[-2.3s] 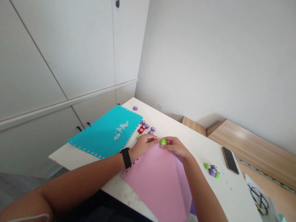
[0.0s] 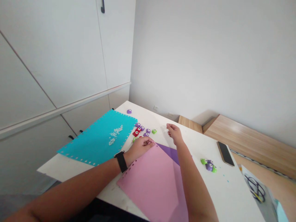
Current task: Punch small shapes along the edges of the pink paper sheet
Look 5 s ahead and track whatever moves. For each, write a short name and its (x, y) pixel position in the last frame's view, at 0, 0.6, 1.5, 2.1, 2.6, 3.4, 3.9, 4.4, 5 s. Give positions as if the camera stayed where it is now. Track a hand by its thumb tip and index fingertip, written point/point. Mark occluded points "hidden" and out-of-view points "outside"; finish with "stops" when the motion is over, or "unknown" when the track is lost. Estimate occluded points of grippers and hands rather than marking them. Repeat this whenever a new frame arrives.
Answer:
pink paper sheet: (152, 182) (156, 186) (155, 180) (155, 181) (155, 183) stops
green craft punch: (203, 162) (203, 162) (163, 143) (161, 144) (160, 145) (160, 146) (160, 146) (159, 146) (169, 131)
right hand: (168, 125)/(167, 126) (205, 161)/(205, 157) (163, 147)/(162, 140) (161, 147)/(158, 141) (160, 148)/(159, 145) (158, 152)/(158, 147) (159, 151)/(158, 148) (157, 150)/(157, 149) (169, 131)/(169, 129)

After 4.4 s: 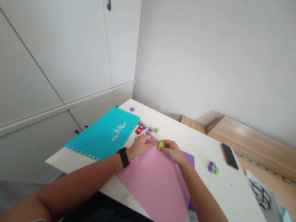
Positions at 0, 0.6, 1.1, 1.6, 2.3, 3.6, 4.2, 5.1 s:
green craft punch: (161, 145) (171, 130) (160, 127) stops
purple craft punch: (212, 163) (212, 163) (212, 163) (212, 163) (212, 163) (212, 156) (169, 139) (164, 144)
left hand: (158, 142)/(158, 143) (157, 142)/(157, 141) (156, 143)/(157, 143) (156, 143)/(157, 143) (155, 144)/(156, 141) (158, 148)/(158, 147) (158, 144)/(158, 144) (158, 144)/(158, 145)
right hand: (159, 148)/(159, 147) (171, 130)/(172, 128) (158, 126)/(160, 126) (160, 128)/(162, 126) (186, 132)/(186, 131) (209, 156)/(210, 154) (167, 144)/(167, 138) (166, 147)/(161, 141)

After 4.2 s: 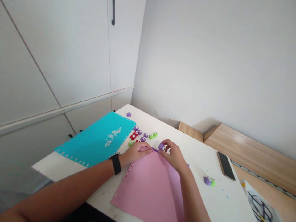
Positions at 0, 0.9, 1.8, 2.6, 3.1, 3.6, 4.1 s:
pink paper sheet: (149, 188) (145, 189) (144, 191) stops
purple craft punch: (162, 147) (157, 151) (156, 154) (155, 155) (155, 155) (155, 154) (167, 144)
right hand: (161, 152)/(162, 146) (160, 155)/(156, 148) (155, 158)/(155, 151) (153, 161)/(153, 156) (152, 160)/(152, 157) (152, 159)/(152, 156) (166, 143)/(165, 143)

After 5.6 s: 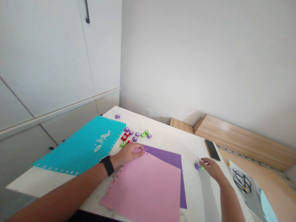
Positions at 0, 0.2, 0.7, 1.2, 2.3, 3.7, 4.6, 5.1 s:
purple craft punch: (197, 166) (197, 166) (198, 167) (168, 148) (152, 151) (150, 154) stops
right hand: (201, 161)/(200, 161) (196, 164)/(199, 163) (199, 168)/(202, 166) (170, 152)/(169, 147) (158, 153)/(150, 151) (148, 160)/(148, 153) (147, 162)/(147, 156) (148, 161)/(151, 160)

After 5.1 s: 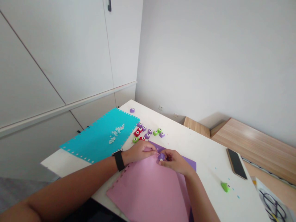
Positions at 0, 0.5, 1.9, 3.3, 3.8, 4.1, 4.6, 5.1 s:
pink paper sheet: (148, 189) (148, 189) (149, 193) (148, 190) (148, 193) (157, 189) (149, 190) (148, 192)
purple craft punch: (162, 158) (162, 157) (169, 146) (169, 133) stops
green craft punch: (225, 187) (225, 187) (225, 187) (225, 187) (212, 162) (181, 150) (165, 154) (163, 155)
left hand: (157, 153)/(158, 154) (157, 153)/(158, 154) (156, 153)/(157, 154) (154, 160)/(156, 154) (156, 158)/(155, 159) (158, 155)/(158, 155) (156, 154)/(156, 154) (155, 155)/(155, 156)
right hand: (159, 163)/(163, 162) (159, 162)/(161, 161) (171, 146)/(169, 143) (230, 180)/(232, 180) (210, 166)/(211, 162) (181, 156)/(181, 149) (171, 159)/(163, 155) (171, 159)/(160, 156)

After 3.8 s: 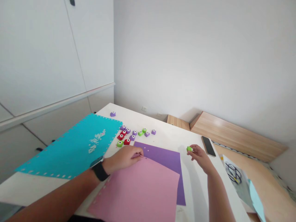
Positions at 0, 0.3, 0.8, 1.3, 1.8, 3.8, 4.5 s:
pink paper sheet: (138, 191) (145, 185) (138, 188) (137, 191) stops
green craft punch: (190, 149) (164, 144) (151, 151) (149, 152) (148, 153) (146, 154) (146, 156)
left hand: (142, 157)/(142, 159) (144, 153)/(144, 153) (142, 153)/(142, 154) stops
right hand: (189, 152)/(189, 150) (164, 149)/(164, 143) (157, 154)/(148, 152) (156, 154)/(146, 154) (156, 155)/(144, 155) (146, 158)/(146, 156) (147, 162)/(146, 156)

